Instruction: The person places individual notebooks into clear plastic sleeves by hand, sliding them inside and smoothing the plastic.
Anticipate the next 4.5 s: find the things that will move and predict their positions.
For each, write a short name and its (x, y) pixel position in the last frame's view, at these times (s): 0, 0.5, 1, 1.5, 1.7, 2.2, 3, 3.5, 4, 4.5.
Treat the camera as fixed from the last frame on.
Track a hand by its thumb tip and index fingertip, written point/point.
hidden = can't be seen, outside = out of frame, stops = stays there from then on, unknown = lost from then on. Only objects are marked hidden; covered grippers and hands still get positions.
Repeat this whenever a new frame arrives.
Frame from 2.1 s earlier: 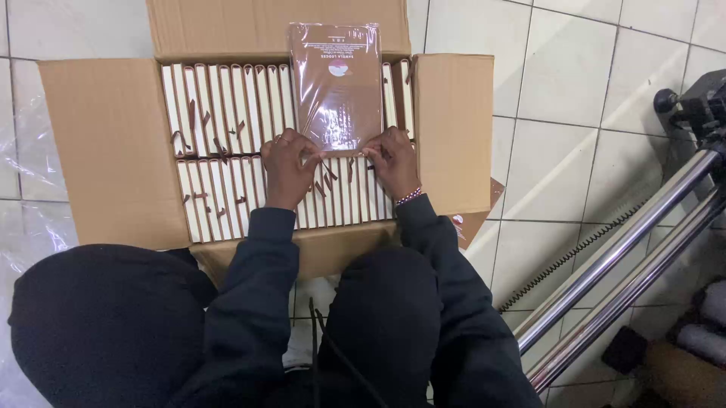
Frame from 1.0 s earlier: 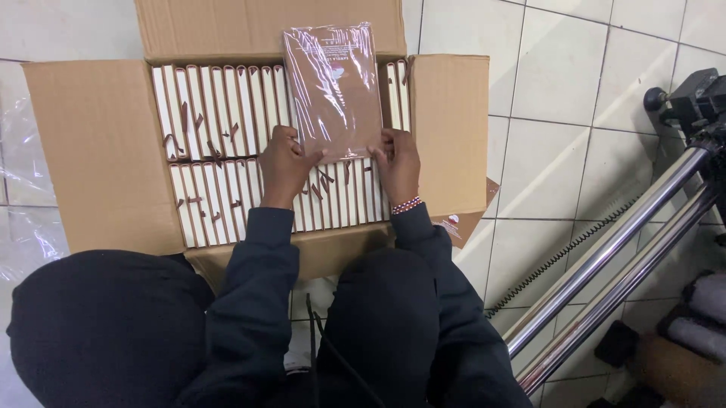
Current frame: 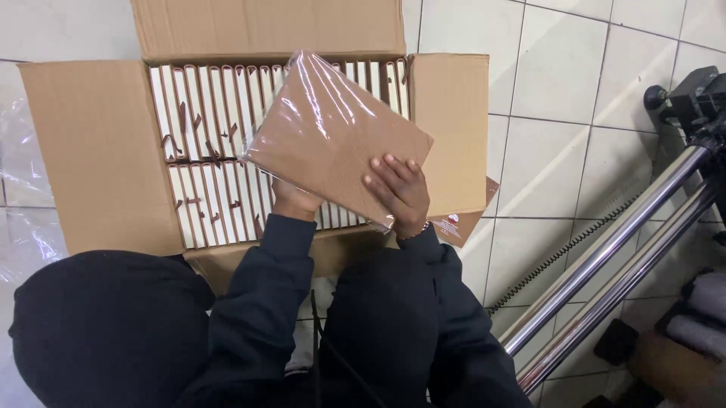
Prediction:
brown notebook in clear sleeve: (338, 138) (352, 148) (394, 154) (406, 157) (411, 152) (382, 129) (298, 103) (303, 112) (308, 105) (309, 106)
left hand: (297, 110)/(316, 129) (275, 127)/(328, 113) (340, 133)/(338, 108) (344, 129)/(346, 132) (337, 128)/(338, 134) (309, 116)/(312, 104) (327, 144)/(275, 125) (320, 154)/(287, 147) (323, 151)/(291, 140) (313, 140)/(287, 124)
right hand: (375, 191)/(362, 180) (397, 188)/(392, 177) (473, 170)/(438, 151) (472, 176)/(452, 152) (477, 168)/(460, 147) (441, 187)/(438, 167) (350, 173)/(362, 174) (394, 156)/(396, 162) (378, 127)/(381, 137) (407, 133)/(405, 118)

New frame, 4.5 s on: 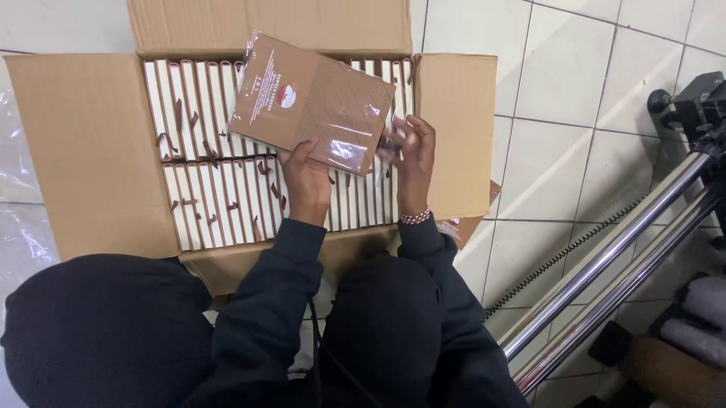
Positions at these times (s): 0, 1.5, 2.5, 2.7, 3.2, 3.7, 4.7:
brown notebook in clear sleeve: (312, 103) (370, 84) (336, 71) (332, 74) (328, 77) (330, 78) (344, 83)
left hand: (315, 139)/(288, 121) (353, 157)/(354, 160) (343, 156)/(346, 149) (332, 155)/(333, 153) (321, 153)/(269, 138) (316, 140)/(304, 144) (347, 151)/(334, 146)
right hand: (414, 135)/(412, 118) (379, 153)/(387, 160) (370, 137)/(369, 133) (374, 162)/(378, 148) (360, 147)/(361, 148) (366, 131)/(375, 132) (364, 151)/(361, 156)

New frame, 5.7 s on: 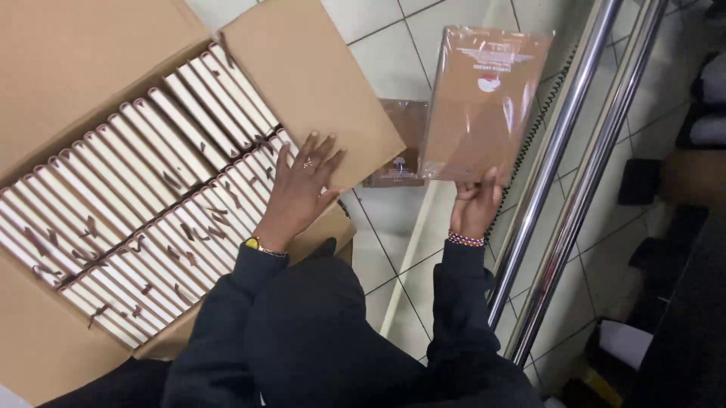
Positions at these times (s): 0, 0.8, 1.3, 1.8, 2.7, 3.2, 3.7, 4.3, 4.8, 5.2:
brown notebook in clear sleeve: (484, 105) (391, 140) stops
brown notebook: hidden hidden hidden hidden (128, 120) (5, 260) outside outside outside outside
cardboard box of notebooks: (159, 215) (179, 201) (158, 217) (154, 214) (143, 240) stops
left hand: (344, 189)/(343, 153) (330, 168)/(325, 161) (269, 162)/(261, 137) (28, 233)/outside (7, 198)/outside outside unknown
right hand: (498, 167)/(487, 154) (417, 189)/(418, 192) (297, 206)/(320, 160) (303, 165)/(303, 146) (180, 161)/(184, 148) (147, 149)/(150, 137) (20, 313)/(29, 272) (176, 335)/(185, 262) (193, 255)/(212, 243) (158, 308)/(167, 235)

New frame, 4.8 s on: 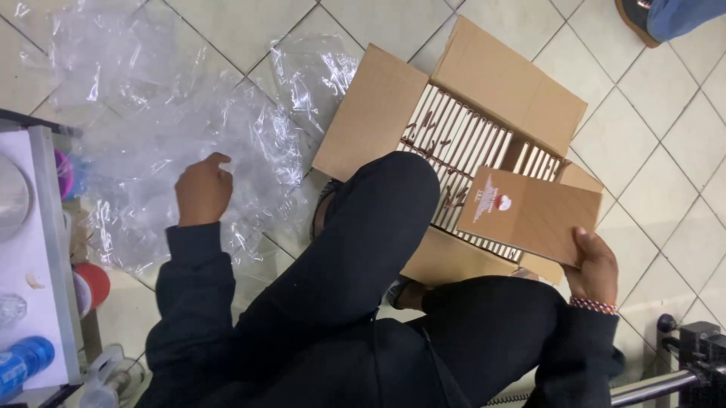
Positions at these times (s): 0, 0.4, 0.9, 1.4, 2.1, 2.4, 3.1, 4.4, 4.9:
brown notebook: (530, 215) (497, 193) stops
clear plastic sleeve: (216, 159) (258, 162) (442, 161) (535, 150) (596, 141) (598, 147) (597, 149) (568, 149) (589, 152)
clear plastic sleeve: hidden hidden hidden (243, 144) (359, 75) (431, 122) (439, 138) stops
bunch of clear plastic sleeves: hidden hidden hidden hidden hidden hidden (228, 154) (204, 166) (209, 169)
left hand: (219, 176)/(229, 162) (189, 146)/(202, 130) (299, 176)/(290, 92) (267, 190)/(269, 156) (344, 91)/(336, 83) (414, 120)/(402, 100) (275, 212)/(251, 163) (220, 218)/(219, 180) (114, 250)/(137, 198)
right hand: (580, 228)/(573, 232) (561, 223)/(589, 215) (477, 200)/(481, 194) (555, 183)/(562, 181) (604, 178)/(606, 184) (618, 176)/(625, 182) (611, 179)/(611, 185) (595, 177)/(601, 183) (611, 181)/(614, 188)

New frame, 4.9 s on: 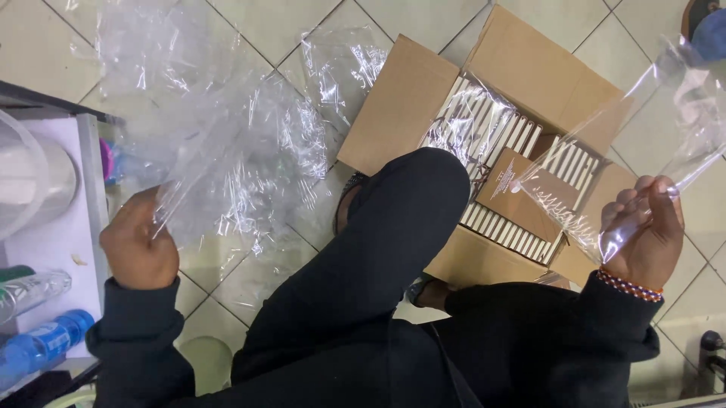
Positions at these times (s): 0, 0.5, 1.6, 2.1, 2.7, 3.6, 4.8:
clear plastic sleeve: (630, 147) (725, 164) (577, 109) (506, 131) (632, 145) (668, 136) (657, 184)
bunch of clear plastic sleeves: (238, 159) (580, 119) (521, 130) (579, 149) stops
left hand: (151, 233)/(172, 185) (484, 40)/outside (471, 118)/(461, 97) (489, 117)/(487, 128) (615, 110)/(607, 107) (698, 60)/(678, 78) (689, 148)/(677, 146)
right hand: (654, 179)/(658, 187) outside (583, 135)/(585, 135) (513, 143)/(519, 139) (666, 163)/(653, 155) (649, 191)/(647, 180) (715, 153)/(708, 159)

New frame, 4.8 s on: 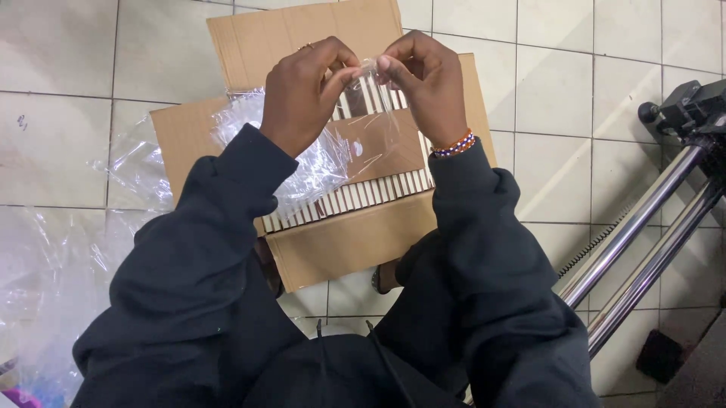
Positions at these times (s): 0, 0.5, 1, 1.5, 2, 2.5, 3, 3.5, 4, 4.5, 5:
clear plastic sleeve: (369, 113) (372, 105) (342, 56) (393, 55) (375, 80) (373, 39) (293, 37) (289, 39) (371, 41) (341, 24) (302, 21)
left hand: (360, 67)/(351, 72) (355, 56)/(343, 59) (397, 138)/(396, 51) (369, 78)/(368, 77) (361, 77)/(360, 87) (341, 47)/(345, 60) outside outside (338, 44)/(335, 50) (325, 39)/(325, 47) (322, 47)/(327, 50)
right hand: (376, 58)/(382, 64) (382, 48)/(386, 59) (398, 51)/(401, 61) (425, 27)/(426, 38) (391, 48)/(396, 54) (424, 24)/(438, 16) (351, 82)/(350, 75) (374, 71)/(372, 55) (353, 78)/(351, 78) (355, 74)/(360, 67) (379, 56)/(379, 67)

